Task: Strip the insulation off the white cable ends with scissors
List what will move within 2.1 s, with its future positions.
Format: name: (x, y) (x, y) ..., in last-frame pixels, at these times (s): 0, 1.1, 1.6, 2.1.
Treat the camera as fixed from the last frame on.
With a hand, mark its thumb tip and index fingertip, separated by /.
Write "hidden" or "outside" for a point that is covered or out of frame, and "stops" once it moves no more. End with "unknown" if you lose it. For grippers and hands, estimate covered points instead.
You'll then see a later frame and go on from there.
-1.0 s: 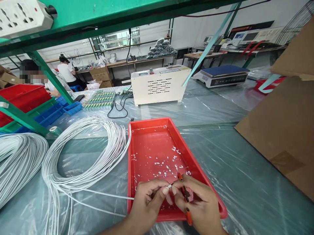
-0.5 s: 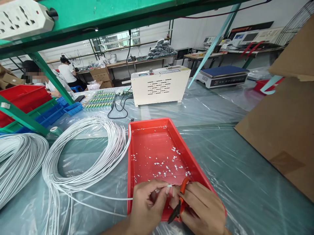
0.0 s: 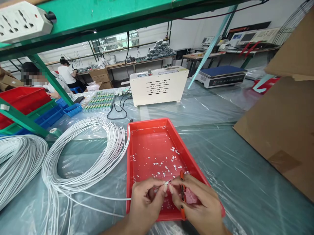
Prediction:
white cable: (127, 199) hidden hidden (119, 201)

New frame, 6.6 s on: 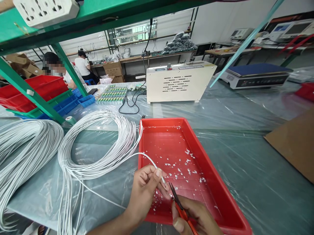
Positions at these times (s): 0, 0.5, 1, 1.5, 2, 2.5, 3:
orange-handled scissors: (182, 210) (199, 207) (197, 208) (194, 206) (196, 207) (196, 207) (194, 210)
white cable: (143, 154) (142, 160) (140, 169) (139, 177) (140, 166) (141, 161) (139, 179)
left hand: (161, 168)/(168, 176) (168, 179)/(175, 185) (171, 191)/(178, 196) (173, 195)/(182, 198) (171, 187)/(178, 189) (171, 181)/(178, 185) (174, 195)/(183, 195)
right hand: (172, 220)/(179, 225) (178, 196)/(181, 203) (178, 195)/(181, 199) (181, 198)/(183, 202) (182, 196)/(184, 202) (180, 195)/(183, 199) (183, 195)/(184, 201)

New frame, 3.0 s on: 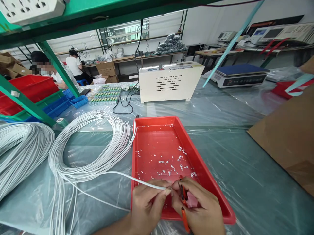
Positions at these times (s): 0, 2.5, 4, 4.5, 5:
orange-handled scissors: (184, 204) (169, 207) hidden hidden (171, 208)
white cable: (132, 178) (134, 154) stops
left hand: (165, 191)/(174, 190) (152, 167)/(157, 178) (154, 167)/(155, 180) (156, 168)/(156, 182) (153, 166)/(156, 179)
right hand: (174, 190)/(175, 196) (156, 216)/(174, 222) unknown

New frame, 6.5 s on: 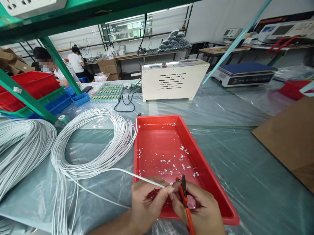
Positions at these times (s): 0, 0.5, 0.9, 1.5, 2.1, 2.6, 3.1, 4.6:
orange-handled scissors: (185, 200) (185, 203) (187, 203) (183, 207) (181, 207) (188, 203) (195, 200) (191, 192)
white cable: (134, 175) (135, 169) (135, 166) (133, 186) (135, 174) (136, 158) (139, 162) (134, 164)
left hand: (170, 189)/(175, 192) (168, 186)/(171, 194) (167, 185)/(170, 191) (172, 191)/(178, 194) (169, 188)/(175, 196) (165, 176)/(168, 188) (167, 187)/(173, 175) (167, 186)/(175, 185)
right hand: (174, 193)/(173, 195) (173, 195)/(174, 198) (173, 193)/(175, 196) (177, 197)/(178, 204) (175, 200)/(176, 207) (176, 192)/(176, 192) (183, 190)/(182, 195) (174, 190)/(175, 190)

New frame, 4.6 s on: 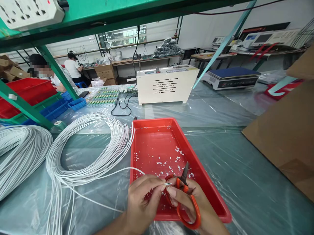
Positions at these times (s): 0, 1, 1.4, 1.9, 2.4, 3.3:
orange-handled scissors: (184, 192) (184, 191) (184, 190) (185, 190) (187, 190) (193, 189)
white cable: (130, 168) (131, 170) (131, 169) (132, 173) (133, 175) (127, 217)
left hand: (161, 187)/(168, 185) (161, 187)/(168, 185) (161, 189)/(170, 186) (164, 189)/(171, 187) (163, 187)/(169, 188) outside
right hand: (168, 190)/(169, 191) (169, 188)/(168, 186) (169, 187)/(172, 188) (169, 191)/(178, 195) (169, 187)/(176, 193) (183, 176)/(192, 189)

